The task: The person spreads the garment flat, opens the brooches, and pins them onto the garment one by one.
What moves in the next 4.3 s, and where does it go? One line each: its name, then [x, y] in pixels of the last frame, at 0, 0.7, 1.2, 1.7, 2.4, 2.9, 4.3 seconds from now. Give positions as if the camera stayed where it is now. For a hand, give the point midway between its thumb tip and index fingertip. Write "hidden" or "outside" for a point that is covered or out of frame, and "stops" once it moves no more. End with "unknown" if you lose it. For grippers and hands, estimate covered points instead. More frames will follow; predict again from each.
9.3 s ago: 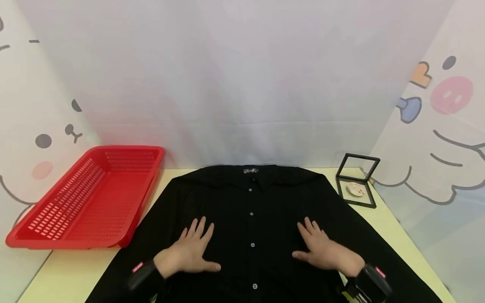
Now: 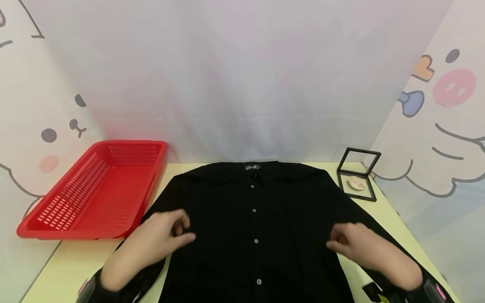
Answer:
left hand: [195, 235] [231, 151] [230, 166] [229, 158] [229, 175] [236, 171] [216, 171]
right hand: [330, 245] [283, 159] [278, 166] [278, 159] [273, 174] [266, 174] [287, 172]

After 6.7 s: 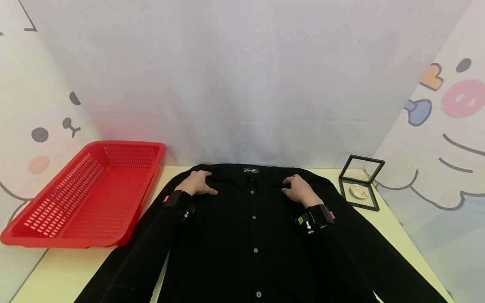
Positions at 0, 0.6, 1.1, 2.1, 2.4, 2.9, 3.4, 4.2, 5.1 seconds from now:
left hand: [217, 181] [216, 182] [221, 180] [229, 181] [231, 187] [233, 190] [232, 192] [235, 200] [234, 214]
right hand: [286, 185] [284, 185] [286, 181] [281, 181] [277, 186] [275, 189] [274, 191] [272, 200] [272, 207]

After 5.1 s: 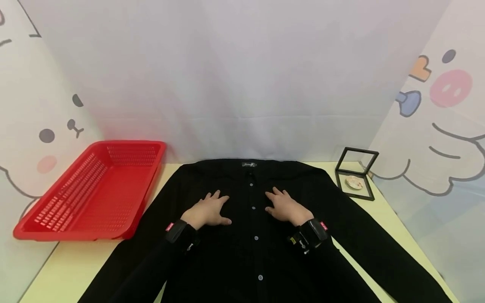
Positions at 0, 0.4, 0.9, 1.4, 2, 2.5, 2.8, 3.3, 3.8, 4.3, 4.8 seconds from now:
left hand: [233, 207] [233, 212] [235, 226] [232, 234] [224, 171] [227, 170] [229, 161] [229, 163] [207, 175] [202, 168] [201, 167]
right hand: [270, 200] [269, 204] [261, 221] [261, 230] [284, 175] [278, 174] [280, 164] [276, 167] [292, 171] [303, 169] [303, 167]

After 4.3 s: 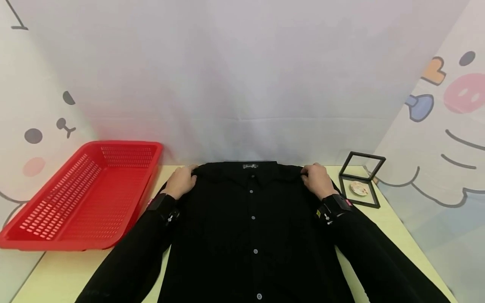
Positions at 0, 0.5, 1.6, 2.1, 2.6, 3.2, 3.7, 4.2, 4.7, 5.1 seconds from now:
left hand: [200, 170] [199, 170] [208, 179] [207, 184] [208, 203] [202, 224] [207, 226] [229, 219] [231, 227] [231, 232]
right hand: [305, 173] [305, 171] [302, 175] [301, 181] [296, 202] [298, 222] [293, 225] [274, 217] [273, 226] [278, 230]

